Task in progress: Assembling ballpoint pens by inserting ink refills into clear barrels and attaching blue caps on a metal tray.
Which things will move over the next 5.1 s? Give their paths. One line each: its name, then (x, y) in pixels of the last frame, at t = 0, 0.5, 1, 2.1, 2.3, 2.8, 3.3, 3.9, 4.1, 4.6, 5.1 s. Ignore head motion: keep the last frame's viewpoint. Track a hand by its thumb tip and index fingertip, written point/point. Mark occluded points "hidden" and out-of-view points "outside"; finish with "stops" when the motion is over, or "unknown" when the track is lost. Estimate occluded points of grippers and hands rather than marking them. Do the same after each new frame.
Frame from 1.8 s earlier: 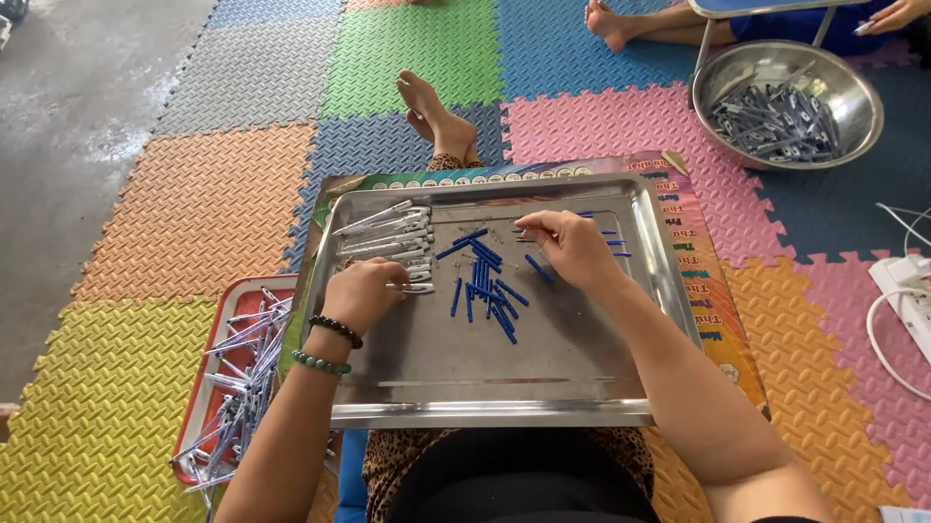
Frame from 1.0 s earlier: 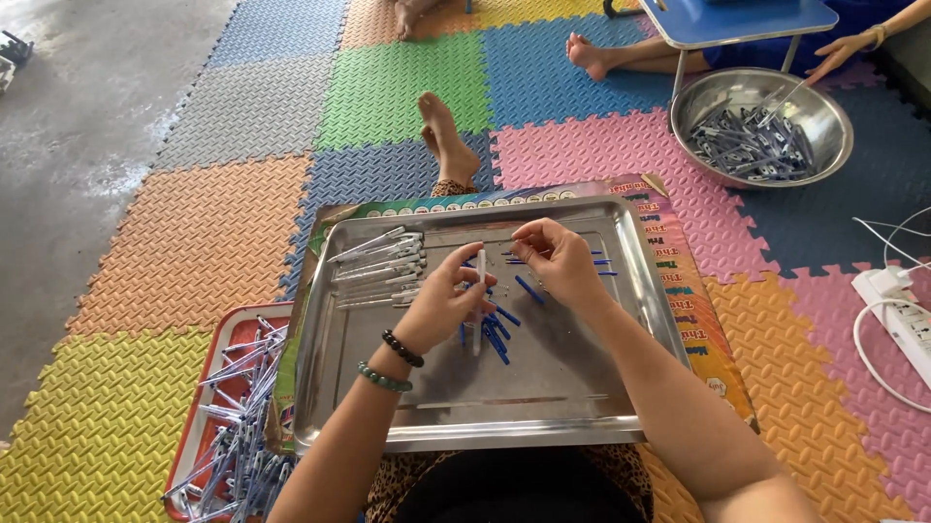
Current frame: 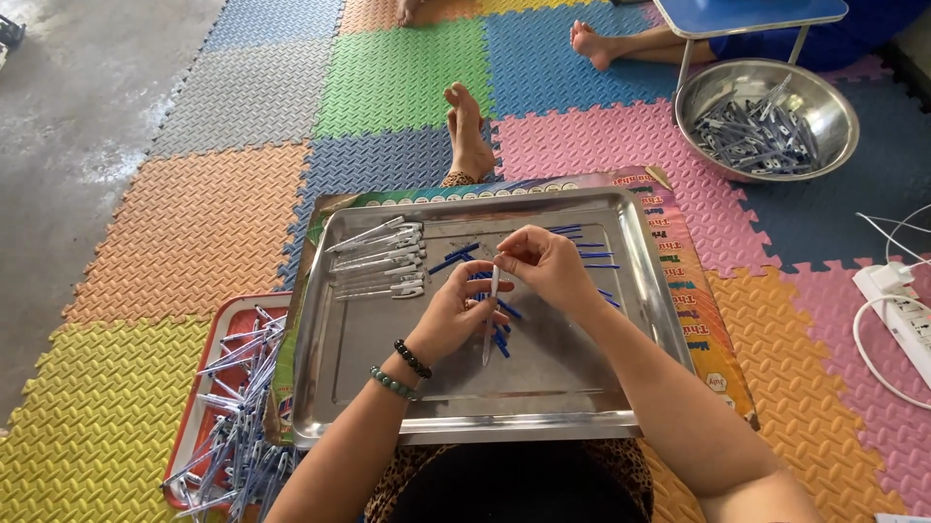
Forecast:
clear pen barrel: (490, 314) (486, 311) (475, 305) (469, 311) (470, 316) (473, 312) (474, 313) (476, 317) (481, 316) stops
left hand: (493, 302)/(492, 265) (486, 300)/(488, 265) (474, 292)/(475, 252) (473, 293)/(484, 258) (476, 300)/(493, 267) (474, 295)/(479, 251) (475, 296)/(477, 255) (482, 306)/(493, 268) (485, 306)/(496, 268) stops
right hand: (496, 260)/(500, 252) (505, 255)/(499, 256) (565, 263)/(566, 257) (540, 238)/(537, 238) (539, 232)/(535, 232) (503, 260)/(495, 251) (525, 266)/(526, 263) (508, 260)/(504, 257) (505, 254)/(513, 236) (511, 243)/(509, 241) (511, 245)/(508, 242)

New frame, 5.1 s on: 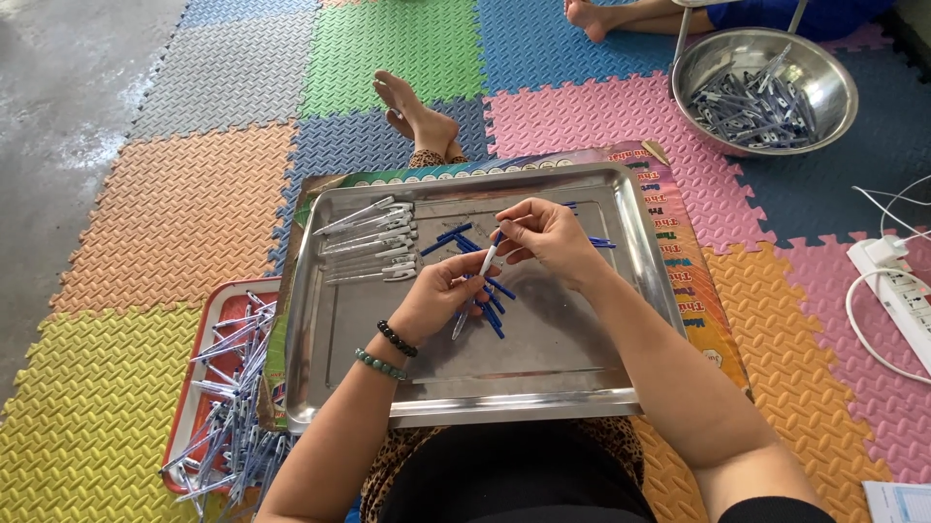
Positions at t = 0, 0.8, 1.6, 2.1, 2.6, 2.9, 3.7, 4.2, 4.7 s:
clear pen barrel: (474, 291) (484, 267) (484, 266) (485, 270) (477, 261) (277, 221) hidden hidden hidden
blue pen cap: (499, 237) (514, 215) (511, 220) (511, 221) (501, 207) hidden hidden hidden hidden
clear pen barrel: hidden hidden hidden hidden (371, 278) (371, 278) (371, 278) (381, 276) (414, 262)
left hand: (481, 281)/(489, 253) (478, 279)/(485, 264) (475, 277)/(484, 264) (477, 278)/(487, 266) (468, 271)/(476, 257) (291, 255)/(291, 232) (221, 292)/(192, 279) (409, 285)/(412, 277) (445, 257)/(447, 242)
right hand: (504, 224)/(501, 221) (523, 200)/(518, 201) (514, 214)/(509, 216) (512, 214)/(508, 217) (517, 203)/(512, 207) (497, 254)/(499, 256) (500, 264)/(502, 265) (500, 266)/(501, 265) (505, 254)/(496, 246)

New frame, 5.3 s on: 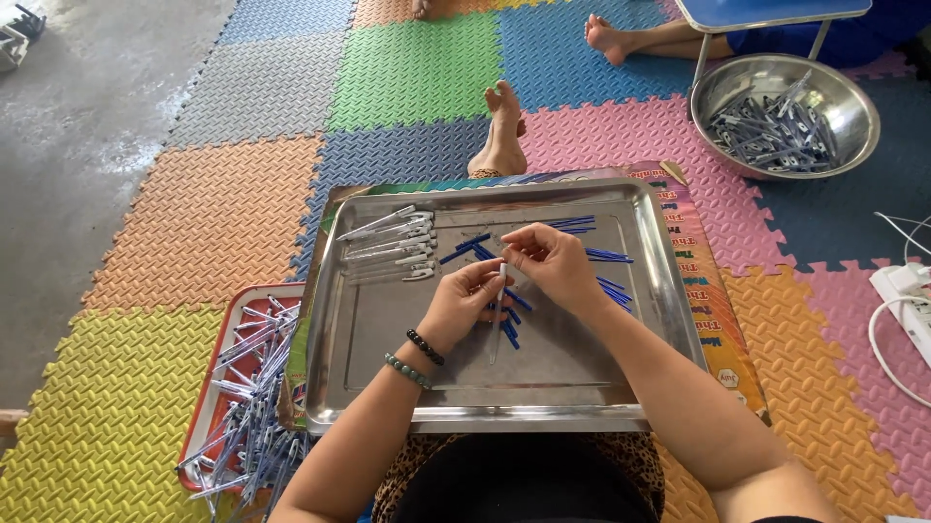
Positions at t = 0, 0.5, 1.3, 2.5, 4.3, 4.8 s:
clear pen barrel: (498, 311) (495, 310) (491, 307) (484, 312) (491, 316) (475, 292)
left hand: (498, 277)/(502, 261) (498, 279)/(501, 264) (490, 273)/(497, 258) (487, 273)/(492, 253) (490, 277)/(497, 249) (471, 259)/(476, 239)
right hand: (506, 256)/(506, 242) (507, 259)/(505, 245) (507, 258)/(503, 258) (535, 241)/(533, 236) (742, 460)/(730, 473) (521, 304)/(509, 288)

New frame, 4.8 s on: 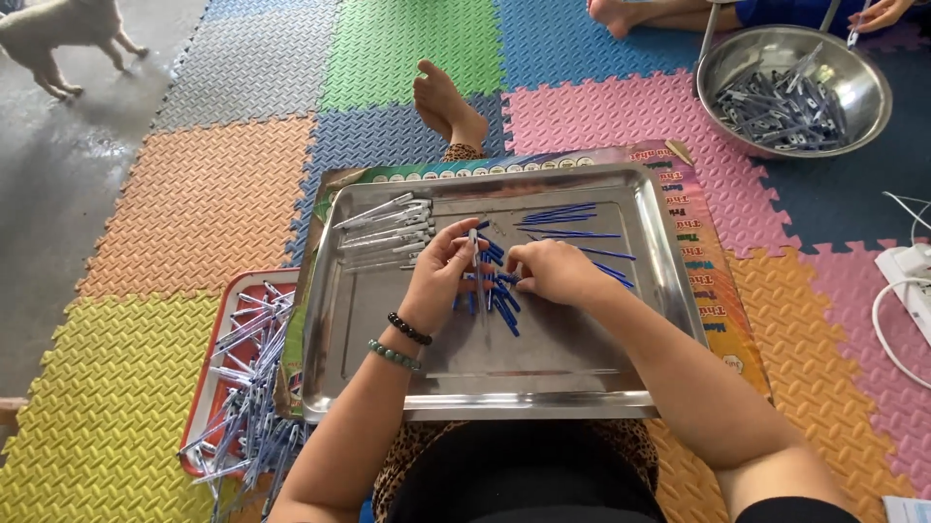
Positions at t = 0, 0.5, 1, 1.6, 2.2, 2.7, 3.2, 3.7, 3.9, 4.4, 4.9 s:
clear pen barrel: (474, 276) (480, 287) (489, 308) (489, 307) (495, 298) (493, 301) (493, 296) (492, 298) (490, 297) (497, 273) (493, 275)
blue pen cap: (509, 279) (520, 254) (503, 251) (504, 246) (516, 230) (513, 241) (509, 241) (510, 242) (508, 243) (523, 224) (521, 226)
left hand: (470, 242)/(475, 220) (476, 252)/(482, 232) (496, 265)/(500, 244) (492, 264)/(498, 240) (498, 267)/(505, 247) (497, 268)/(506, 252) (495, 264)/(503, 250) (496, 263)/(500, 247) (494, 259)/(494, 244) (498, 275)/(504, 261) (496, 275)/(503, 260)
right hand: (522, 287)/(509, 270) (533, 266)/(525, 257) (501, 257)/(502, 246) (504, 247)/(501, 240) (515, 217)/(518, 212) (513, 221)/(518, 219) (506, 231)/(509, 230) (509, 234)/(510, 237) (508, 232)/(511, 235) (526, 212)/(527, 216) (519, 222)/(525, 228)

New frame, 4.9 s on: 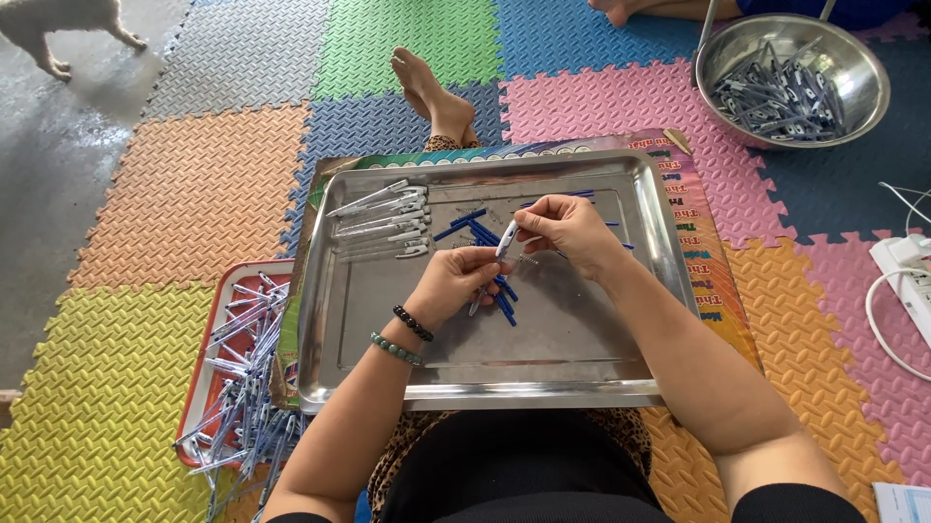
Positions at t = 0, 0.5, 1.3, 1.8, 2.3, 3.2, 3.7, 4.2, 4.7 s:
clear pen barrel: (492, 267) (494, 267) (462, 240) (466, 242) (255, 253) hidden hidden hidden hidden
blue pen cap: (519, 218) (516, 218) (464, 187) (467, 188) (238, 198) hidden hidden hidden hidden
clear pen barrel: (370, 198) (370, 198) (370, 198) (370, 198) (370, 198) (370, 198) (375, 195) (495, 258) (495, 278)
left hand: (495, 268)/(502, 253) (496, 267)/(504, 254) (464, 239)/(462, 213) (467, 240)/(465, 217) (260, 251)/(241, 229) (382, 222)/(387, 187) (366, 209)/(374, 200) (499, 265)/(485, 202) (497, 249)/(497, 219)
right hand: (517, 215)/(523, 220) (520, 214)/(518, 217) (525, 262)/(530, 254) (529, 253)/(525, 245) (531, 236)/(520, 229) (535, 240)/(524, 232) (534, 237)/(523, 232) (532, 215)/(526, 205) (518, 214)/(520, 206)

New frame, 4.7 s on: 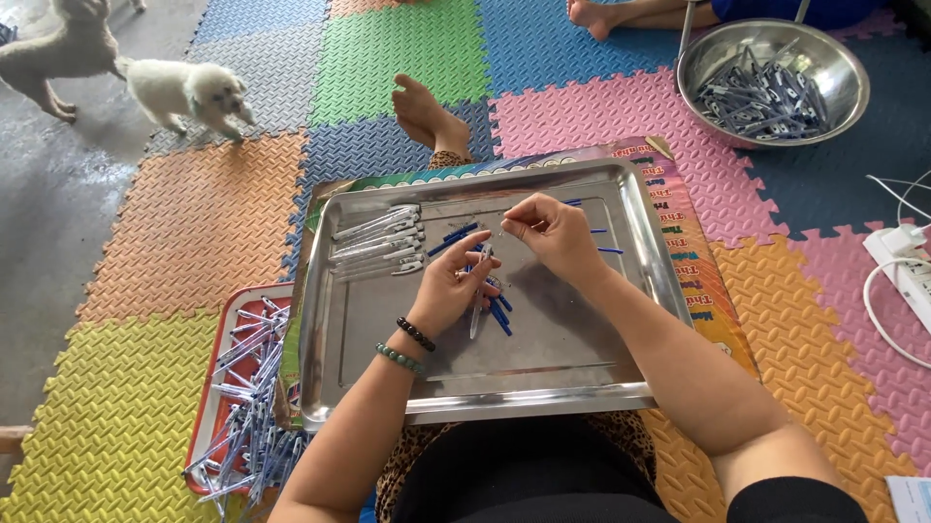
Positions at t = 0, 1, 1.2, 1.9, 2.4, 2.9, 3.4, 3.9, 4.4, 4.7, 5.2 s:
clear pen barrel: (480, 291) (479, 292) (479, 294) (464, 287) (463, 286) (464, 288) (471, 290) (470, 290) (478, 294) (475, 300) (449, 267)
blue ink refill: hidden hidden hidden (549, 237) (544, 221) (526, 214) (518, 227) (508, 237) (508, 236) (511, 237) hidden
left hand: (486, 262)/(486, 233) (491, 265)/(492, 244) (493, 266)/(493, 245) (471, 252)/(467, 227) (471, 254)/(470, 230) (476, 261)/(475, 235) (490, 270)/(489, 247) (492, 274)/(493, 250) (490, 272)/(496, 250) (487, 274)/(493, 253) (455, 243)/(454, 220)
right hand: (505, 227)/(507, 219) (493, 245)/(499, 243) (495, 247)/(499, 244) (563, 239)/(562, 235) (553, 229)/(554, 224) (544, 183)/(547, 192) (538, 188)/(538, 196) (514, 205)/(525, 201) (514, 209)/(514, 212) (521, 202)/(523, 204) (496, 257)/(499, 250)

